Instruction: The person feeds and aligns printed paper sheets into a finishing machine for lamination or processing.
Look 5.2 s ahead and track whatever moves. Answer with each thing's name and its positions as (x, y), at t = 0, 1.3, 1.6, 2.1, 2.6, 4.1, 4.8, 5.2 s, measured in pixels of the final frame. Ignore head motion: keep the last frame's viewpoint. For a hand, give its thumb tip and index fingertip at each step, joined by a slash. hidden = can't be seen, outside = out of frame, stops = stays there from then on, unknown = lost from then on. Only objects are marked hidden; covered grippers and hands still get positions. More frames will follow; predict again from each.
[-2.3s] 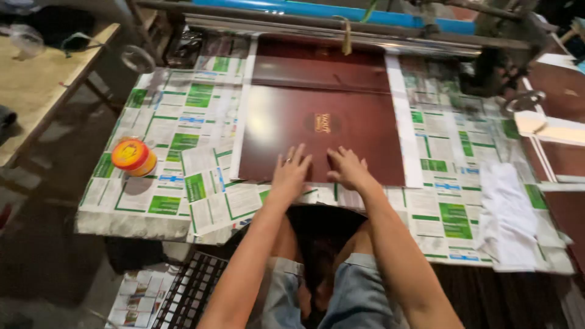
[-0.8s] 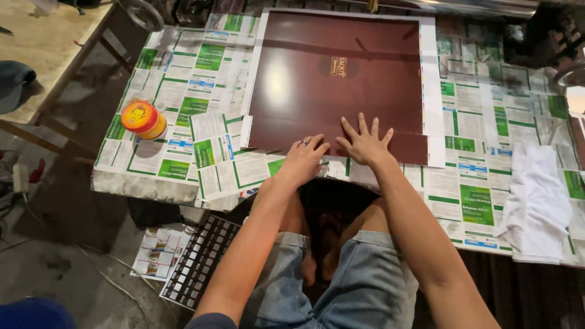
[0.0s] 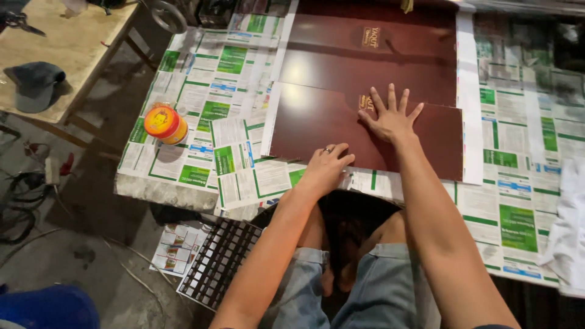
maroon printed sheet: (370, 41) (395, 14) hidden hidden hidden hidden hidden hidden
maroon printed sheet: (366, 114) (380, 92) (369, 75) (370, 53) (368, 40) hidden hidden hidden
maroon printed sheet: hidden (370, 153) (370, 153) (370, 153) (370, 153) (365, 86) (366, 57) (365, 41)
left hand: (343, 176)/(352, 158) (358, 161)/(366, 151) (347, 172)/(354, 158) (344, 172)/(353, 161) (345, 173)/(352, 164) (350, 175)/(352, 165) (342, 162)/(349, 157) (344, 168)/(348, 153)
right hand: (358, 114)/(374, 89) (393, 132)/(390, 130) (361, 161)/(363, 128) (362, 132)/(373, 108) (357, 114)/(373, 89) (362, 163)/(364, 135) (359, 130)/(370, 105) (358, 114)/(370, 91)

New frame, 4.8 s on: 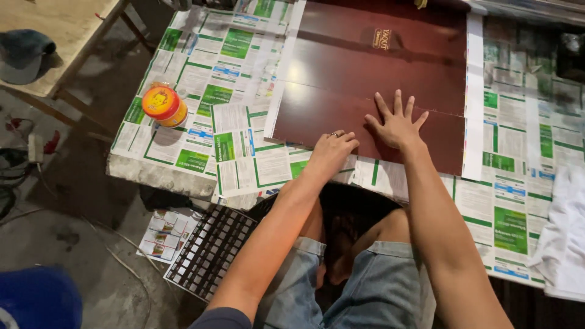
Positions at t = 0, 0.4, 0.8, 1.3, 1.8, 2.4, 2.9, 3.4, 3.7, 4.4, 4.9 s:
maroon printed sheet: (381, 42) (381, 25) (389, 8) (389, 8) hidden hidden hidden hidden hidden hidden hidden
maroon printed sheet: (367, 123) (367, 123) (377, 88) (381, 76) (382, 73) (383, 47) (379, 29) (389, 11) (389, 11) hidden hidden
maroon printed sheet: hidden hidden hidden (366, 137) (366, 137) (366, 137) (366, 137) (370, 92) (384, 75) (380, 60) (379, 41)
left hand: (346, 150)/(353, 146) (348, 156)/(353, 141) (349, 151)/(353, 138) (359, 160)/(364, 145) (357, 167)/(360, 152) (357, 159)/(361, 144) (346, 153)/(355, 141) (349, 144)/(354, 140) (366, 159)/(372, 145) (357, 160)/(358, 147) (354, 154)/(357, 145)
right hand: (365, 118)/(378, 94) (365, 102)/(379, 80) (365, 127)/(378, 100) (388, 127)/(383, 112) (367, 148)/(372, 127) (369, 119)/(377, 99) (366, 104)/(377, 82) (369, 165)/(372, 122) (406, 124)/(398, 109) (370, 133)/(376, 113) (365, 115)/(378, 93)

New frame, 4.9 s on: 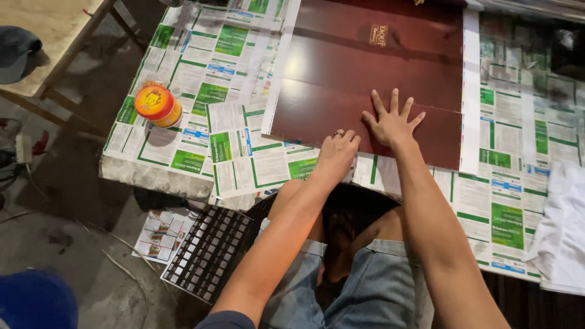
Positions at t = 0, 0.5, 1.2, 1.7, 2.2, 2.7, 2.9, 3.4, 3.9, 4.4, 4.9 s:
maroon printed sheet: (378, 39) (379, 23) (393, 8) hidden hidden hidden hidden hidden hidden hidden hidden
maroon printed sheet: (364, 120) (364, 120) (379, 87) (379, 74) (387, 49) (383, 39) (384, 33) (392, 28) (392, 11) (392, 11) hidden
maroon printed sheet: hidden hidden hidden hidden (375, 118) (375, 118) (375, 118) (375, 118) (374, 95) (390, 75) (385, 75)
left hand: (351, 154)/(354, 144) (348, 148)/(354, 138) (362, 139)/(371, 126) (355, 165)/(356, 149) (356, 161)/(355, 150) (352, 163)/(359, 140) (349, 160)/(358, 143) (347, 151)/(359, 141) (345, 147)/(353, 139) (360, 153)/(367, 140) (357, 155)/(360, 145)
right hand: (362, 114)/(375, 91) (363, 106)/(378, 83) (394, 144)/(385, 126) (371, 157)/(371, 129) (370, 126)/(377, 103) (368, 110)/(377, 88) (368, 106)/(379, 82) (369, 108)/(384, 86) (365, 126)/(382, 98) (399, 123)/(396, 111) (371, 153)/(378, 128)

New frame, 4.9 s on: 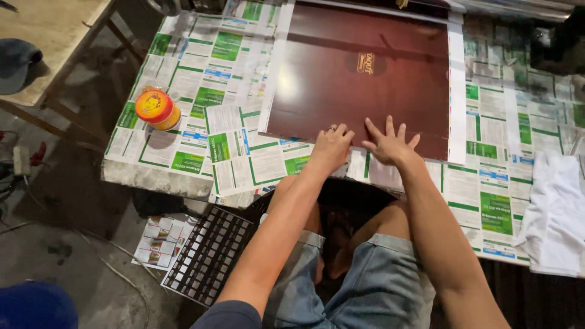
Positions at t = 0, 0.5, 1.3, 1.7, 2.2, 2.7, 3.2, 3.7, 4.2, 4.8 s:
maroon printed sheet: (366, 66) (363, 48) (368, 15) (368, 15) hidden hidden hidden hidden hidden hidden
maroon printed sheet: (356, 136) (356, 136) (356, 136) (361, 76) (369, 66) (365, 51) (365, 42) (372, 19) (372, 19) hidden
maroon printed sheet: hidden hidden hidden hidden (358, 118) (358, 118) (358, 118) (358, 118) (367, 81) (368, 71)
left hand: (348, 148)/(350, 138) (346, 146)/(349, 134) (344, 148)/(346, 130) (349, 129)/(354, 118) (356, 154)/(358, 143) (348, 147)/(349, 132) (340, 142)/(344, 130) (344, 147)/(343, 133) (355, 132)/(361, 122) (353, 150)/(354, 140)
right hand: (362, 146)/(367, 122) (362, 121)/(369, 100) (355, 108)/(369, 85) (373, 147)/(367, 114) (366, 143)/(363, 117) (355, 123)/(360, 101) (356, 107)/(364, 87) (354, 114)/(365, 92) (380, 131)/(373, 112) (362, 147)/(365, 123)

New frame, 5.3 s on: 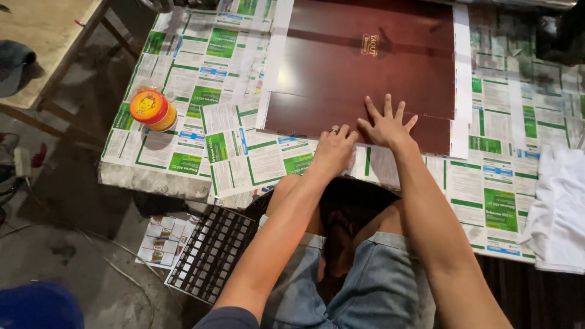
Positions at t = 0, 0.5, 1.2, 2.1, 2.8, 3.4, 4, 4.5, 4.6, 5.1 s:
maroon printed sheet: (369, 48) (371, 35) (374, 17) hidden hidden hidden hidden hidden hidden hidden
maroon printed sheet: (356, 123) (356, 123) (356, 123) (361, 70) (359, 46) (359, 26) (369, 8) (369, 8) hidden hidden
maroon printed sheet: hidden hidden hidden (354, 129) (354, 129) (354, 129) (361, 83) (362, 68) (361, 68) (366, 54)
left hand: (352, 152)/(353, 138) (353, 153)/(352, 136) (343, 142)/(347, 129) (352, 153)/(352, 145) (348, 148)/(350, 134) (341, 147)/(350, 132) (349, 139)/(356, 127) (353, 153)/(354, 142) stops
right hand: (358, 122)/(367, 99) (356, 107)/(369, 85) (352, 107)/(367, 82) (362, 145)/(364, 115) (356, 118)/(363, 96) (354, 102)/(364, 79) (376, 157)/(371, 120) (373, 142)/(369, 119) (368, 144)/(367, 120) (365, 125)/(372, 104)

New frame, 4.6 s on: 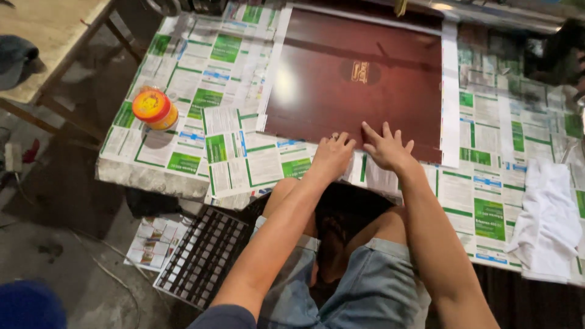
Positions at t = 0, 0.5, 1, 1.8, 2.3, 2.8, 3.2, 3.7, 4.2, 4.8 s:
maroon printed sheet: (359, 73) (364, 61) (362, 50) (374, 17) (374, 17) hidden hidden hidden hidden hidden
maroon printed sheet: (353, 140) (353, 140) (353, 140) (359, 87) (369, 75) (368, 65) (367, 52) (368, 41) (378, 18) (378, 18)
maroon printed sheet: hidden hidden hidden hidden (361, 122) (361, 122) (361, 122) (361, 122) (361, 122) (382, 74)
right hand: (365, 147)/(364, 125) (362, 129)/(368, 109) (360, 115)/(367, 96) (365, 163)/(365, 127) (379, 140)/(372, 126) (362, 139)/(366, 118) (361, 125)/(368, 105) (362, 113)/(367, 94) (359, 121)/(368, 100) (386, 127)/(379, 116)

